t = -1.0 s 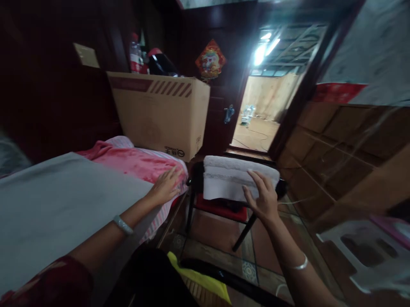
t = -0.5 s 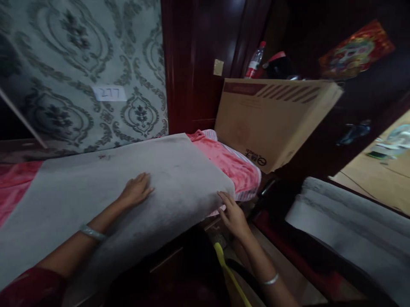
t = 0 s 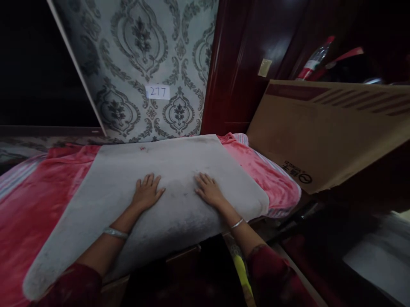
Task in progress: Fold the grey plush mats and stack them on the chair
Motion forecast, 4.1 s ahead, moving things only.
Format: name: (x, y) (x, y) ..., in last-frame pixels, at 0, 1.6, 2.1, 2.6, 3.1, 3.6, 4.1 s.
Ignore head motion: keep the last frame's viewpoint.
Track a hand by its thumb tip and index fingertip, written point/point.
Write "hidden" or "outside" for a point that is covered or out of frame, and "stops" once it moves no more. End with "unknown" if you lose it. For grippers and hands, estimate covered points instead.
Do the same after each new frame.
left hand: (162, 188)/(158, 177) (114, 165)/(109, 160) (120, 160)/(118, 155) (112, 156)/(108, 153) (158, 165)/(160, 158) (143, 156)/(142, 150) (159, 166)/(160, 155)

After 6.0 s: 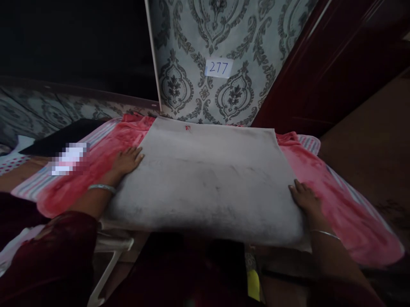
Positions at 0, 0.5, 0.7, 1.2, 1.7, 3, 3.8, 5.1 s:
grey plush mat: (211, 179) (211, 183) (212, 183) (206, 187) (211, 185) stops
left hand: (142, 156)/(140, 149) (123, 176)/(120, 172) (119, 178)/(115, 179) (115, 179)/(114, 179) (140, 174)/(138, 163) (160, 166)/(158, 152) (145, 160)/(142, 152) (151, 166)/(150, 156)
right hand: (291, 186)/(295, 182) (309, 210)/(318, 214) (314, 213)/(321, 217) (320, 216)/(322, 219) (276, 195)/(281, 184) (267, 170)/(269, 162) (272, 174)/(275, 168) (272, 172)/(275, 167)

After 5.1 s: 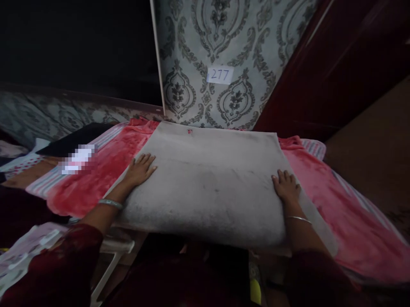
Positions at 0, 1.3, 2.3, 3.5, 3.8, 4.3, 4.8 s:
left hand: (154, 167)/(153, 157) (153, 164)/(153, 155) (179, 169)/(179, 159) (173, 166)/(174, 157) unknown
right hand: (273, 176)/(278, 171) (224, 179)/(225, 168) (237, 178)/(239, 169) (232, 181)/(235, 171) unknown

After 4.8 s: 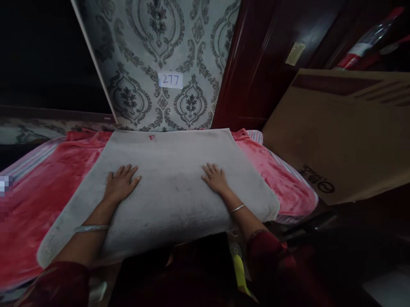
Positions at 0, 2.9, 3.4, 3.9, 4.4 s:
grey plush mat: (170, 186) (179, 182) (181, 178) (177, 183) (173, 186)
left hand: (138, 177)/(136, 168) (94, 173)/(93, 169) (99, 175)/(96, 174) unknown

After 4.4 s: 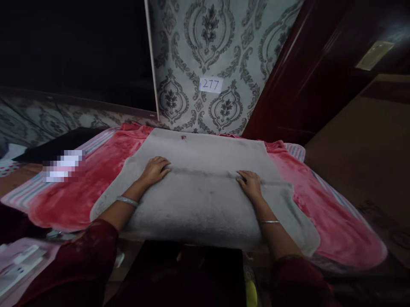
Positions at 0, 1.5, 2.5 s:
grey plush mat: (202, 183) (198, 184) (193, 181)
left hand: (169, 169)/(171, 165) (157, 166)/(160, 166) (151, 161)/(151, 160)
right hand: (237, 177)/(235, 172) (224, 176)/(220, 175) (270, 183)/(267, 177)

